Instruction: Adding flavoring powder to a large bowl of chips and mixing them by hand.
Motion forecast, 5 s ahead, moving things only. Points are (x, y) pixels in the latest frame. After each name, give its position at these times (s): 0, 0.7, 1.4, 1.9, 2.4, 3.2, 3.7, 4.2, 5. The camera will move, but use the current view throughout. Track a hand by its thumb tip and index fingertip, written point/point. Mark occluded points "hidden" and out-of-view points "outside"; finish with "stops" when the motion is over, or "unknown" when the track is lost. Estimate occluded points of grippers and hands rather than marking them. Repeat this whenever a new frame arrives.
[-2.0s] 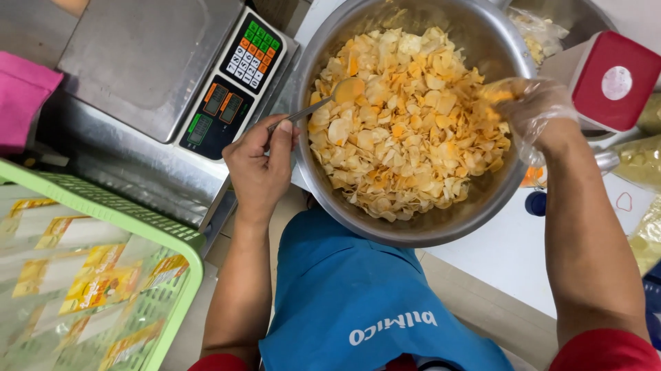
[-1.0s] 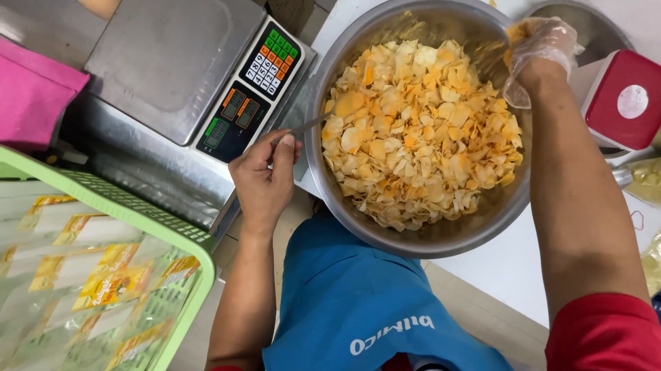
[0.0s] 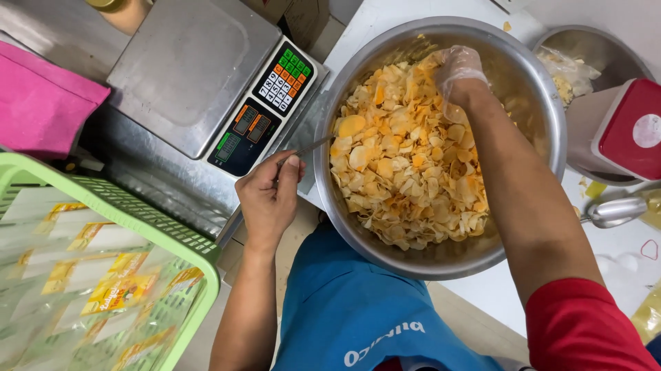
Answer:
metal spoon: (320, 142) (315, 140) (351, 136) (341, 139) (316, 167) (340, 150) (338, 141) (319, 143) (301, 159)
left hand: (293, 160)/(297, 155) (283, 155)/(292, 151) (317, 145)/(326, 145) (306, 152)/(315, 151) (282, 195)/(285, 187) (301, 167)/(306, 166) (297, 160)/(304, 157) (283, 163)/(290, 161) (262, 186)/(271, 185)
right hand: (453, 73)/(461, 89) (447, 123)/(449, 120) (485, 199)/(482, 194) (444, 202)/(453, 178) (492, 75)/(499, 89) (476, 166)/(477, 152) (392, 168)/(390, 146) (451, 152)/(467, 134) (477, 66)/(483, 84)

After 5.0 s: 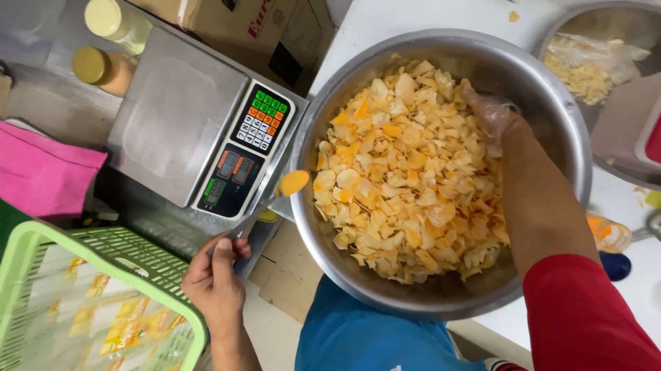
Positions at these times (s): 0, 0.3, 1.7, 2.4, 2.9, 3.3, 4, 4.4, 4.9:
metal spoon: (264, 207) (261, 212) (660, 249) (606, 233) (624, 232) (655, 242) (520, 241) (332, 199) (286, 189)
left hand: (222, 241)/(233, 237) (219, 249)/(230, 246) (647, 247)/(640, 239) (606, 233)/(593, 240) (610, 222)/(608, 229) (616, 230)/(616, 233) (482, 257)/(490, 250) (292, 224)/(303, 211) (254, 211)/(265, 204)
right hand: (460, 79)/(479, 92) (430, 106)/(445, 108) (568, 316)/(568, 303) (639, 339)/(637, 326) outside outside (544, 170)/(529, 177) (456, 138)/(475, 118) (545, 164)/(541, 135)

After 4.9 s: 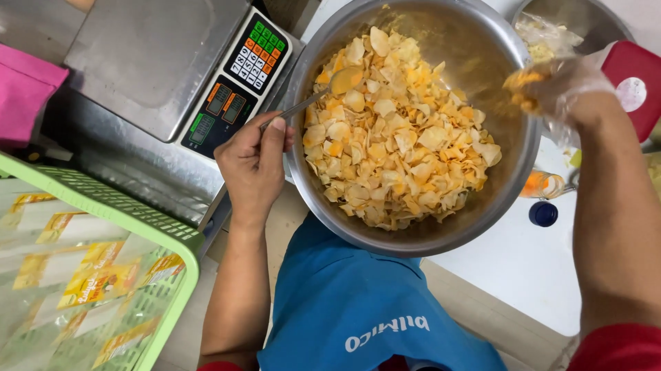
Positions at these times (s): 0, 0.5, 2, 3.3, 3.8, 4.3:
metal spoon: (313, 99) (313, 95) (295, 108) (253, 127) (348, 101) (514, 140)
left hand: (279, 120)/(288, 116) (279, 112)/(289, 108) (260, 128)/(267, 124) (220, 152)/(227, 146) (313, 117)/(320, 114) (494, 154)/(499, 148)
right hand: (523, 106)/(518, 84) (470, 145)/(456, 130) (370, 188)/(369, 186) (380, 96)/(405, 71) (392, 168)/(410, 142) (419, 204)/(418, 176)

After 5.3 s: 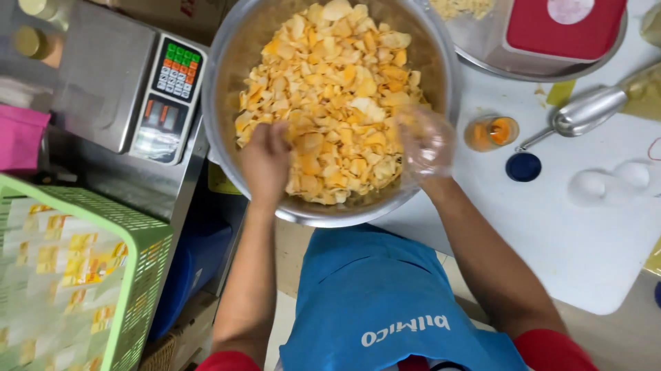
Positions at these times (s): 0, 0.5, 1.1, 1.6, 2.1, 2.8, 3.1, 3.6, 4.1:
large steel bowl of chips: (330, 98) (330, 98) (330, 98) (330, 98) (331, 126) (337, 138) (340, 156) (328, 35) (346, 147)
left hand: (280, 134)/(285, 126) (229, 193)/(225, 186) (218, 189)/(219, 206) (220, 169)/(226, 170) (219, 187)/(236, 188) (195, 136)/(211, 154) (193, 147)/(202, 169) (124, 168)/(147, 183) (182, 111)/(200, 122)
right hand: (397, 130)/(407, 119) (307, 138)/(337, 101) (345, 133)/(358, 86) (359, 171)/(366, 163) (464, 145)/(470, 147) (474, 171)/(475, 163) (471, 183)/(480, 176) (518, 159)/(499, 175) (492, 163)/(487, 179)

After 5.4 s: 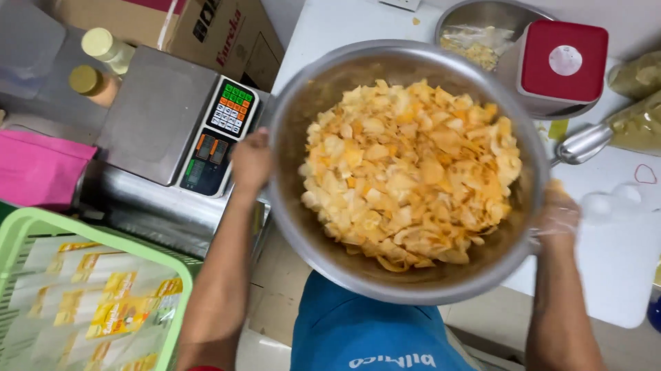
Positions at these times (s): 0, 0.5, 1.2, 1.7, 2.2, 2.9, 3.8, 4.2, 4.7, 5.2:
large steel bowl of chips: (408, 172) (417, 118) (402, 181) (402, 139) (409, 141) (406, 114) (392, 143) stops
left hand: (263, 133)/(272, 150) (223, 160)/(234, 180) (255, 148)/(263, 161) (234, 130)/(242, 154) (266, 97)/(270, 118) (228, 125)/(236, 153) (280, 142)/(276, 149) (293, 228)/(295, 232) (308, 283)/(308, 282) (319, 277)/(322, 274)
right hand: (546, 196)/(549, 194) (598, 175)/(581, 199) (529, 189)/(525, 197) (571, 149)/(569, 171) (554, 165)/(544, 185) (576, 152)/(565, 172) (503, 172)/(506, 176) (389, 200)/(377, 183) (381, 130)/(380, 102) (373, 183)/(383, 153)

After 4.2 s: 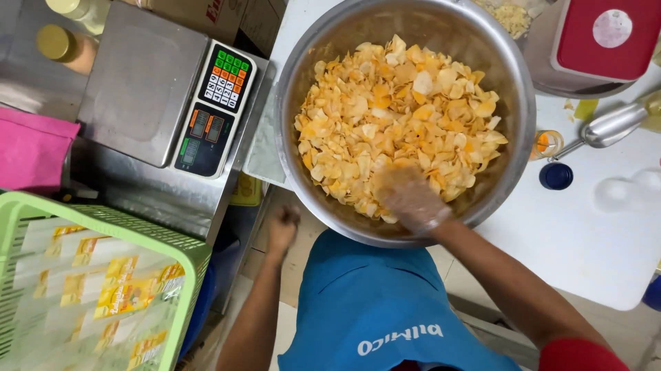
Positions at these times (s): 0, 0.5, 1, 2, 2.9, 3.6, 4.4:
left hand: (294, 207)/(296, 211) (309, 261)/(309, 258) (320, 257)/(323, 252) (314, 270)/(318, 264) (336, 272)/(334, 275) (528, 166)/(522, 143) (539, 132)/(534, 133)
right hand: (396, 184)/(385, 168) (392, 106)/(394, 73) (380, 167)/(393, 134) (445, 114)/(446, 102) (446, 182)/(449, 155) (529, 205)/(538, 197) (591, 206)/(598, 198)

